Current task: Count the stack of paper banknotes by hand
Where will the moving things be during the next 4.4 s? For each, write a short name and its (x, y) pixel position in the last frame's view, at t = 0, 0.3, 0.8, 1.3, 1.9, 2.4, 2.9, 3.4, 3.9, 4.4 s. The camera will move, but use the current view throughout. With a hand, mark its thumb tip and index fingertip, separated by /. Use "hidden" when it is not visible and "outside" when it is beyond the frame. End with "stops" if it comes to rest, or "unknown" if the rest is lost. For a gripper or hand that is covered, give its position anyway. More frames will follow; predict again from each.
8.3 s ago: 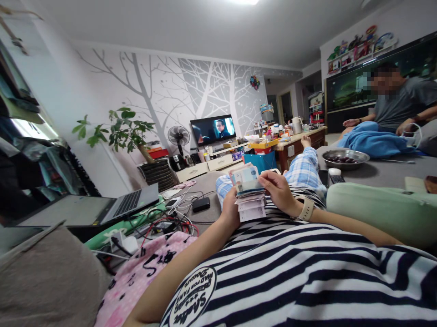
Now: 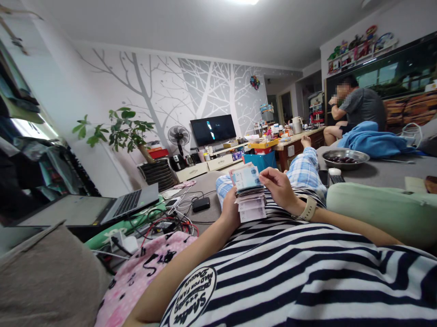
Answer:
right hand: (260, 177)/(260, 182) (260, 177)/(260, 183) (260, 177)/(260, 183) (259, 178)/(259, 184) (251, 187)/(254, 175) (250, 185)/(245, 187) (248, 185)/(245, 186) (247, 187)/(244, 189) (249, 189)/(246, 190) (251, 187)/(249, 188)

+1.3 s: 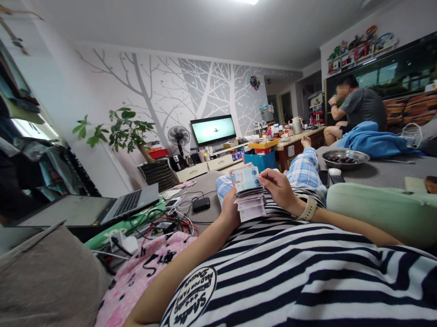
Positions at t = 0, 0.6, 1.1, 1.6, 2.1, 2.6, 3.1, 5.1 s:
left hand: (246, 184)/(248, 183) (243, 182)/(247, 188) (201, 208)/(200, 208) unknown
right hand: (259, 178)/(260, 184) (251, 187)/(254, 175) (250, 185)/(245, 187) (248, 185)/(245, 187) (247, 187)/(245, 189) (249, 189)/(246, 190) (251, 188)/(249, 188) (258, 177)/(261, 181)

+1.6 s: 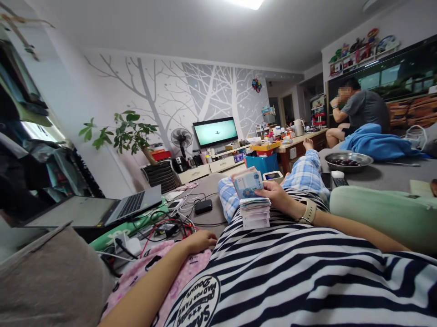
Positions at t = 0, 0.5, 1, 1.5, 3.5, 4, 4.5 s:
right hand: (254, 191)/(250, 192) (252, 193)/(250, 194) (254, 195)/(251, 195) (256, 193)/(254, 193) (263, 183)/(266, 187) (259, 186)/(266, 186) (257, 185)/(263, 186)

